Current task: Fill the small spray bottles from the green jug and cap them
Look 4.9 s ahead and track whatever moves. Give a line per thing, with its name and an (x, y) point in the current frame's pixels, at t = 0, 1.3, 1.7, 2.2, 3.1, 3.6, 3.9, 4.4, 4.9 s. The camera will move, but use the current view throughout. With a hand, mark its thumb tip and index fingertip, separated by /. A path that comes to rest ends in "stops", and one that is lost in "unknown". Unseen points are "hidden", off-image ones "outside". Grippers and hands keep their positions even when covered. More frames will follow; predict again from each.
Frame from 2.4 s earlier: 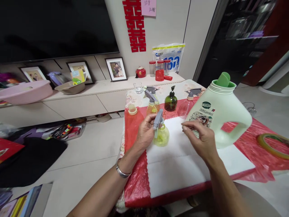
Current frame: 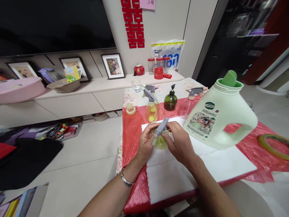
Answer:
grey trigger spray head with dip tube: (161, 128) (159, 124) (160, 125) (160, 124) (161, 124) (163, 123) stops
left hand: (158, 132)/(159, 125) (158, 130)/(158, 124) (158, 129)/(158, 124) (159, 130)/(160, 125) (160, 132)/(158, 126) (159, 131)/(159, 126) (158, 131)/(159, 125) (164, 135)/(162, 125) (159, 133)/(161, 125)

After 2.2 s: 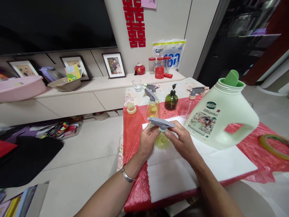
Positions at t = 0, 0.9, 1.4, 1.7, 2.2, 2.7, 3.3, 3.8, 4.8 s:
grey trigger spray head with dip tube: (161, 124) (162, 123) (164, 122) (164, 122) (168, 122) (166, 122) (165, 123) (165, 123) (164, 126)
left hand: (160, 129)/(161, 124) (161, 131)/(159, 125) (160, 130)/(160, 125) (159, 130)/(160, 125) (165, 135)/(163, 124) (160, 132)/(162, 124) (169, 131)/(164, 125) (165, 131)/(165, 125) (166, 134)/(163, 123)
right hand: (165, 131)/(161, 127) (164, 131)/(161, 125) (162, 132)/(162, 126) (163, 131)/(162, 127) (165, 131)/(163, 127) (163, 130)/(164, 127) (167, 133)/(167, 128) (161, 136)/(164, 127) (160, 140)/(162, 125)

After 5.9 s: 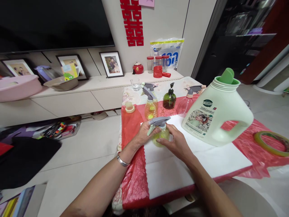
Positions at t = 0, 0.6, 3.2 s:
grey trigger spray head with dip tube: (159, 122) (170, 114) hidden
left hand: (165, 130)/(164, 124) (156, 123)/(159, 119) unknown

